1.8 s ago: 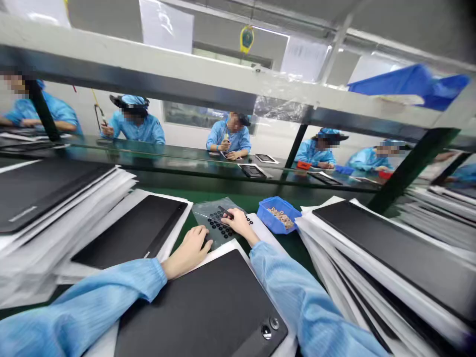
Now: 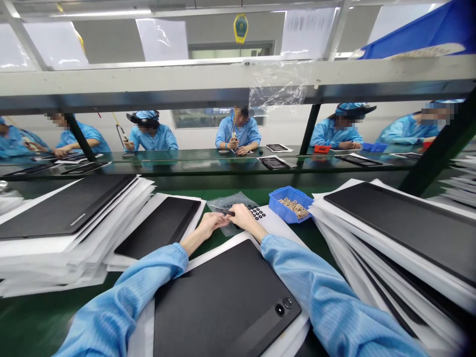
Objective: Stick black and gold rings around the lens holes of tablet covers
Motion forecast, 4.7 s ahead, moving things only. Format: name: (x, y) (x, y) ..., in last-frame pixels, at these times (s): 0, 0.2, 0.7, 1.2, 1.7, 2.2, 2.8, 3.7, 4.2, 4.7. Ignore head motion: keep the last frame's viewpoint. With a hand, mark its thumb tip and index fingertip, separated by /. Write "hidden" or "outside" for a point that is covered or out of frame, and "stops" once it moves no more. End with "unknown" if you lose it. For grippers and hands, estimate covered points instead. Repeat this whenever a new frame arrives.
black tweezers: (227, 211) (227, 211) (237, 203) (270, 241) (303, 279) (299, 279) (298, 277) (306, 265) (313, 256) (345, 282)
black tablet cover: (223, 304) (223, 304) (223, 304) (223, 304) (223, 304) (223, 304) (223, 304) (220, 315) (202, 252) (165, 222)
white foam sheet: (223, 301) (223, 301) (223, 301) (223, 301) (223, 301) (223, 301) (223, 301) (223, 323) (200, 275) (169, 234)
black lens ring: hidden hidden hidden (261, 261) (287, 301) (289, 302) (287, 303) (292, 293) (255, 222) hidden
left hand: (224, 208)/(225, 210) (225, 209)/(226, 211) (227, 212)/(227, 213) (234, 235)/(225, 236) (261, 307)/(252, 299) (263, 308)/(252, 298) (264, 310)/(253, 299) (250, 242)/(242, 241) (204, 201)/(199, 208) (174, 196)/(169, 201)
right hand: (225, 215)/(227, 213) (225, 216)/(226, 214) (228, 210)/(232, 212) (265, 259)/(265, 264) (291, 298)/(293, 304) (293, 299)/(295, 306) (287, 297)/(295, 301) (290, 275)/(303, 288) (293, 257)/(300, 263) (323, 277)/(323, 300)

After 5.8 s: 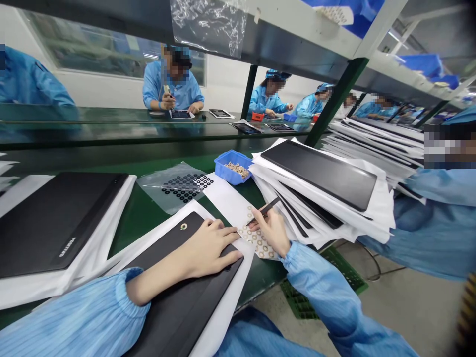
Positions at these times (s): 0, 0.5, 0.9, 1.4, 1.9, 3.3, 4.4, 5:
black tweezers: (263, 211) (260, 232) (260, 235) (261, 234) (266, 242) (253, 152) (182, 176) (172, 179)
left hand: (243, 255)/(242, 242) (216, 254)/(231, 244) (210, 263)/(229, 265) (211, 262)/(228, 265) (210, 263)/(234, 256) (207, 235)/(212, 233) (155, 189)/(149, 187) (166, 183)/(166, 184)
right hand: (251, 207)/(257, 214) (251, 227)/(250, 239) (250, 230)/(250, 242) (251, 230)/(251, 242) (250, 241)/(250, 245) (244, 152)/(245, 155) (174, 183)/(179, 186) (167, 185)/(170, 189)

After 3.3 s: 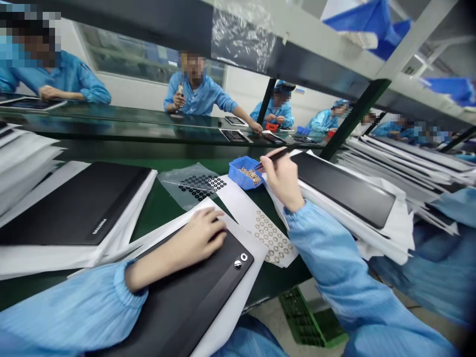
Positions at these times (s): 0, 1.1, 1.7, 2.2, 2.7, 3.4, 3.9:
black tweezers: (272, 158) (198, 175) (190, 176) (188, 180) (189, 178) (219, 180) (258, 235)
black lens ring: hidden hidden hidden hidden hidden (210, 201) (245, 256)
left hand: (221, 231)/(224, 231) (174, 184)/(168, 181) (184, 180)/(183, 181) (187, 182)/(185, 182) (186, 184)/(185, 183) (186, 190)/(179, 192) (235, 245)/(226, 247)
right hand: (263, 157)/(264, 160) (190, 180)/(195, 183) (185, 181)/(187, 185) (182, 183)/(187, 185) (182, 183)/(189, 188) (215, 198)/(216, 203) (249, 254)/(250, 257)

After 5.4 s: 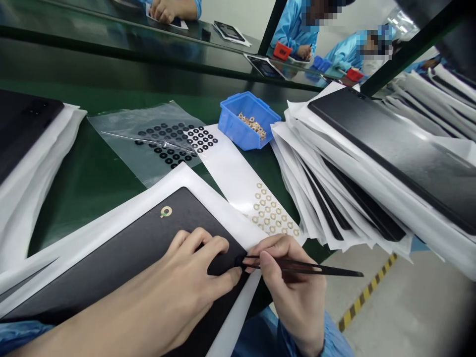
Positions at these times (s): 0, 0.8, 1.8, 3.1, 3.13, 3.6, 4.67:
black tweezers: (301, 267) (300, 267) (297, 255) (305, 251) (311, 248) (152, 138) (203, 177)
black tablet cover: (138, 278) (138, 278) (138, 278) (138, 278) (138, 278) (138, 278) (159, 293)
white foam sheet: (140, 274) (140, 274) (140, 274) (140, 274) (140, 274) (140, 274) (164, 287)
black lens ring: (241, 262) (240, 262) (241, 261) (241, 268) (240, 269) (237, 274) (246, 270)
left hand: (208, 284)/(236, 271) (201, 280)/(235, 277) (200, 277)/(239, 273) (218, 263)/(220, 266) (218, 263)/(221, 266) (217, 272)/(216, 273) (164, 205)/(163, 191)
right hand: (260, 250)/(262, 263) (258, 251)/(262, 266) (257, 252)/(260, 257) (265, 265)/(266, 266) (264, 260)/(267, 261) (128, 153)/(140, 159) (186, 192)/(211, 195)

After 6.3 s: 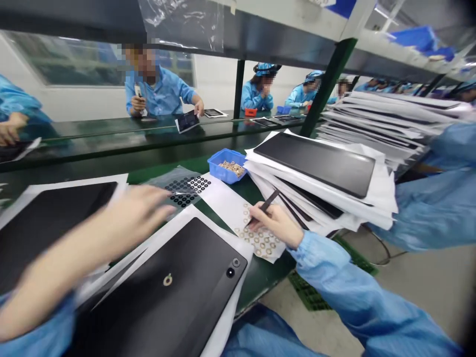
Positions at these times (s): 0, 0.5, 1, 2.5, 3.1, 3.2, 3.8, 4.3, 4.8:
black tweezers: (263, 207) (258, 210) (260, 214) (265, 238) (269, 243) (270, 247) (271, 250) (255, 178) (236, 165)
right hand: (247, 203)/(252, 216) (243, 211)/(250, 216) (246, 213)/(251, 221) (252, 236)/(253, 248) (251, 245)/(251, 252) (255, 247)/(253, 251) (254, 251)/(251, 255) (244, 186)/(247, 194) (230, 160)/(237, 162)

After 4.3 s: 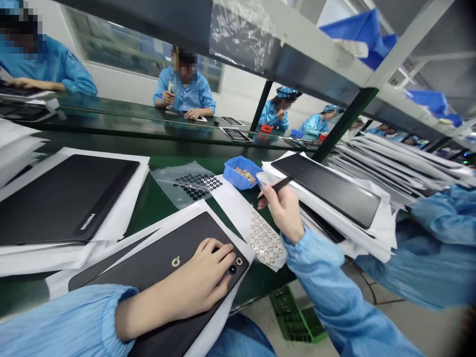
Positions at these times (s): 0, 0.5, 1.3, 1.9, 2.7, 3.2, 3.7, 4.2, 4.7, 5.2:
black tweezers: (276, 186) (256, 172) (273, 253) (270, 246) (266, 239) (266, 242) (263, 240) (264, 240) (275, 215) (252, 160)
gold adhesive ring: (239, 261) (239, 261) (238, 259) (238, 259) (237, 258) (238, 259) (237, 260) (238, 259) (243, 235) hidden
left hand: (229, 274)/(239, 267) (227, 277)/(237, 269) (227, 272)/(238, 265) (226, 272)/(239, 266) (227, 272)/(237, 268) (228, 272)/(237, 268) (227, 273)/(237, 268) (227, 273)/(237, 269) (226, 273)/(232, 268) (227, 277)/(228, 275)
right hand: (265, 191)/(265, 200) (251, 166)/(256, 170) (262, 246)/(261, 252) (255, 242)/(256, 251) (252, 234)/(255, 243) (252, 239)/(256, 247) (249, 237)/(253, 246) (248, 238)/(254, 246) (260, 212)/(265, 222) (248, 162)/(248, 160)

